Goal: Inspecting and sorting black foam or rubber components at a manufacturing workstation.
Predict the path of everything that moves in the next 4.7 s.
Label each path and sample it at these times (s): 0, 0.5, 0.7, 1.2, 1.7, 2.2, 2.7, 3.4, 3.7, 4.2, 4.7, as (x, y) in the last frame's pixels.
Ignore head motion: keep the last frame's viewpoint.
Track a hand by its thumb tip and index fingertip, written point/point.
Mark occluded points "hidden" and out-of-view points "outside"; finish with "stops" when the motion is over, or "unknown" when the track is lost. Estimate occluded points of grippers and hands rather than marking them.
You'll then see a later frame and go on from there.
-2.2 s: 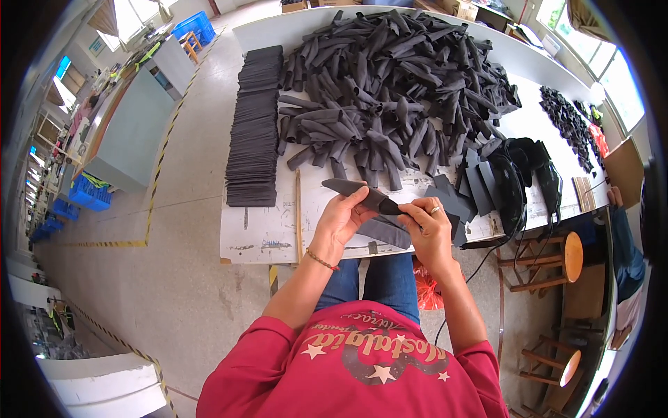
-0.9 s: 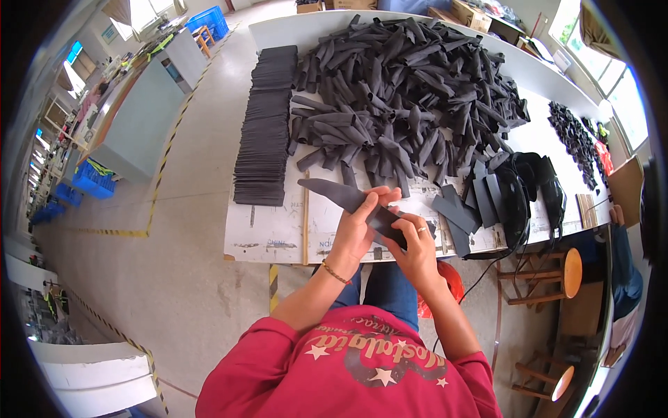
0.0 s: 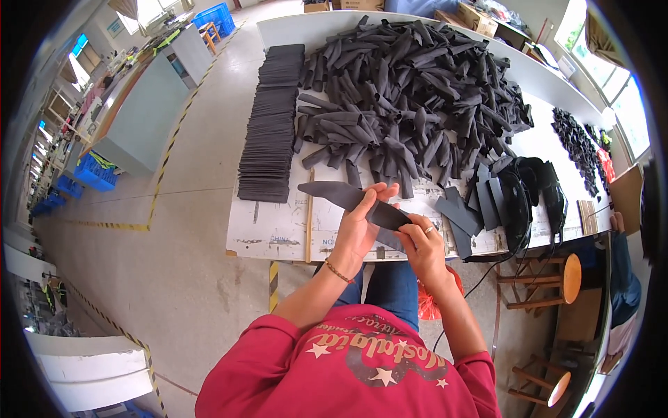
dark grey fabric sleeve: (344, 195) (350, 197) (352, 199) (356, 200) (356, 198) (356, 199) (354, 198) (364, 206) (376, 202) (384, 204) (390, 237)
left hand: (370, 190)/(382, 186) (374, 194)/(387, 190) (378, 196)/(391, 192) (374, 192)/(386, 188) (367, 186)/(379, 181) (366, 188)/(378, 181) (362, 186)/(375, 178) (359, 186)/(374, 177) (350, 189)/(359, 192) (373, 204)/(375, 205) (368, 232)/(360, 232)
right hand: (400, 234)/(404, 229) (393, 230)/(396, 225) (391, 227)/(393, 223) (392, 234)/(397, 229) (392, 232)/(398, 228) (391, 230)/(396, 226) (388, 230)/(393, 224) (395, 211)/(388, 217) (404, 223)/(412, 213) (420, 217)/(416, 216) (417, 242)/(417, 245)

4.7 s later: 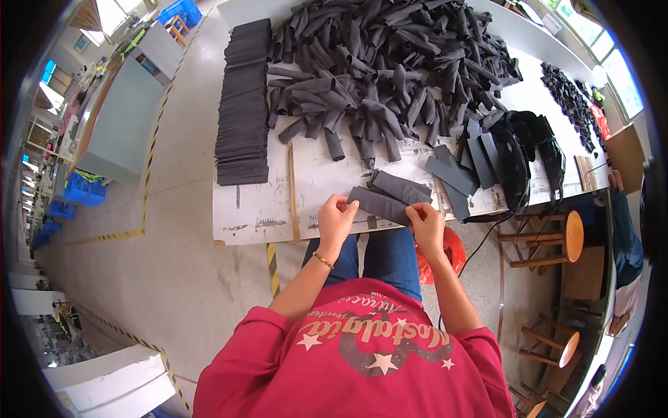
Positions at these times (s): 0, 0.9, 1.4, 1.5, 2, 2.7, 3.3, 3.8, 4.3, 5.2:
dark grey fabric sleeve: (334, 144) (334, 144) (329, 139) (335, 151) (339, 157) (353, 165) (341, 169) (338, 166) (337, 166) (376, 186)
flat black insert strip: (448, 176) (448, 176) (441, 169) (444, 175) (412, 183) (395, 179) (378, 184) (372, 192) (371, 189) hidden
left hand: (355, 202)/(347, 204) (332, 168)/(326, 167) (335, 144)/(324, 148) (336, 151)/(332, 155) (337, 160)/(345, 159) (354, 169)/(357, 163) (366, 167)/(375, 161) (363, 163)/(377, 166) (357, 160)/(371, 162) (387, 188)/(386, 190)
right hand: (409, 208)/(410, 210) (443, 186)/(447, 183) (442, 183)/(446, 174) (447, 181)/(449, 171) (404, 198)/(419, 186) (395, 191)/(395, 179) (371, 193)/(378, 174) (370, 204)/(377, 186) (379, 207)/(383, 193) (395, 173)/(397, 161)

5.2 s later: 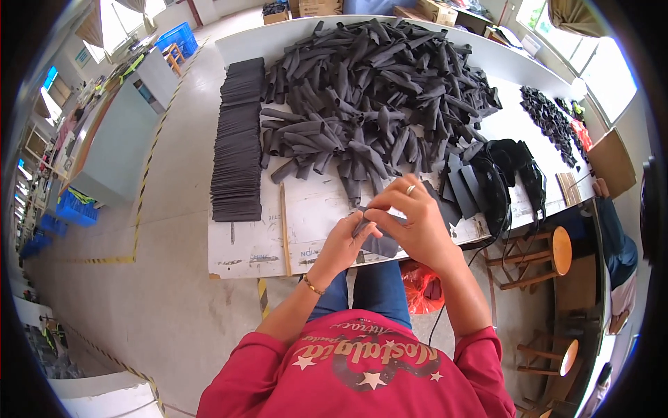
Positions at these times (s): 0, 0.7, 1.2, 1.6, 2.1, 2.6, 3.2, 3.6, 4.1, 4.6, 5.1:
dark grey fabric sleeve: (362, 224) (369, 224) (370, 226) (369, 235) (360, 245) (355, 247) (360, 245) (355, 249) (351, 252) (348, 254) (342, 256)
left hand: (373, 225)/(373, 226) (380, 248)/(391, 254) (382, 253)/(389, 261) (381, 258)/(388, 263) (353, 223)/(353, 217) (349, 216)/(354, 211) (355, 215)/(360, 213) (356, 219)/(360, 220) (361, 228)/(365, 231) (361, 230)/(364, 232) (356, 230)/(359, 232)
right hand: (379, 211)/(381, 200) (387, 203)/(384, 202) (391, 196)/(386, 201) (373, 215)/(376, 215) (367, 216)/(369, 220) (371, 212)/(372, 213) (386, 203)/(380, 212) (378, 220)/(383, 217) (382, 243)/(384, 231) (382, 247)/(386, 235) (399, 229)/(401, 227)

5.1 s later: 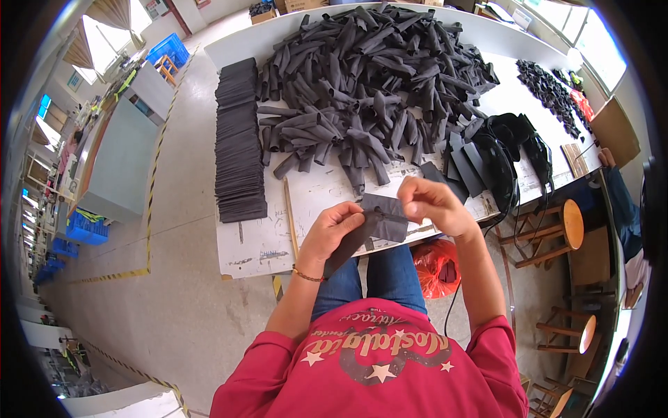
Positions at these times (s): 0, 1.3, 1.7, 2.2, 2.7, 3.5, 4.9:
dark grey fabric sleeve: (350, 243) (336, 214) (334, 206) (332, 204) (326, 204) (327, 204) (271, 198)
left hand: (362, 216)/(365, 218) (311, 191)/(318, 194) (307, 189)/(313, 191) (324, 187)/(338, 186) (322, 192)/(338, 192) (324, 194)/(339, 193) (257, 187)/(276, 177)
right hand: (403, 211)/(406, 209) (359, 258)/(370, 232) (363, 246)/(370, 230) (369, 233)/(370, 226) (364, 230)/(365, 225) (362, 226)/(363, 224) (361, 211)/(367, 211)

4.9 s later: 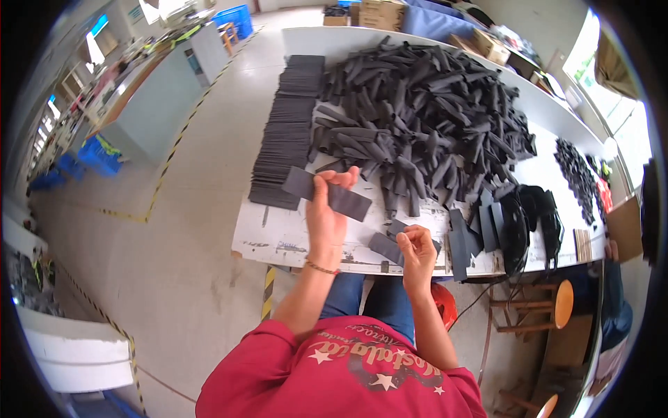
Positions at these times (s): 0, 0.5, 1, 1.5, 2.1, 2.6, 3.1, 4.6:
dark grey fabric sleeve: (328, 194) (368, 213) (381, 210) (389, 220) (383, 230) (390, 240) (388, 243) (400, 257)
left hand: (319, 179)/(339, 178) (360, 192)/(377, 188) (371, 206)/(373, 209) (373, 204)/(380, 202) (372, 199)/(375, 199) (394, 217)/(393, 216) (385, 213)/(384, 214) (384, 174)/(381, 175)
right hand: (399, 236)/(405, 238) (398, 234)/(396, 235) (405, 247)/(417, 229) (412, 240)/(409, 236) (403, 243)/(402, 241) (396, 233)/(398, 230) (395, 232)/(397, 228) (461, 253)/(468, 251)

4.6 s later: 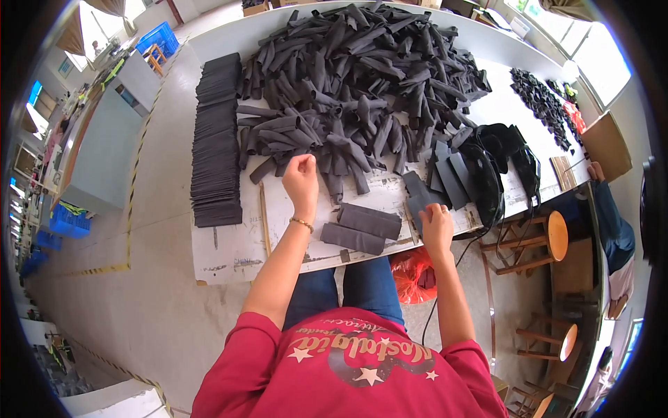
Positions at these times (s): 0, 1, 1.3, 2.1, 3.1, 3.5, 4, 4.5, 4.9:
dark grey fabric sleeve: hidden hidden (269, 99) (288, 188) (304, 185) (317, 192) (310, 191) (297, 201) (291, 200)
flat black insert strip: (419, 212) (412, 215) (416, 220) (334, 232) (355, 230) (351, 224) (352, 220) (337, 239) (346, 240)
left hand: (309, 157)/(307, 159) (287, 120)/(289, 120) (268, 100)/(261, 98) (269, 164)/(282, 166) (307, 180)/(310, 176) (319, 185)/(326, 180) (326, 191)/(324, 174) (333, 195)/(341, 191) (322, 190)/(333, 191)
right hand: (421, 214)/(429, 209) (422, 220)/(426, 217) (435, 201)/(440, 197) (338, 239)/(346, 219) (361, 233)/(363, 207) (363, 224)/(359, 209) (359, 223)/(358, 199) (345, 230)/(350, 211) (341, 250)/(349, 215)

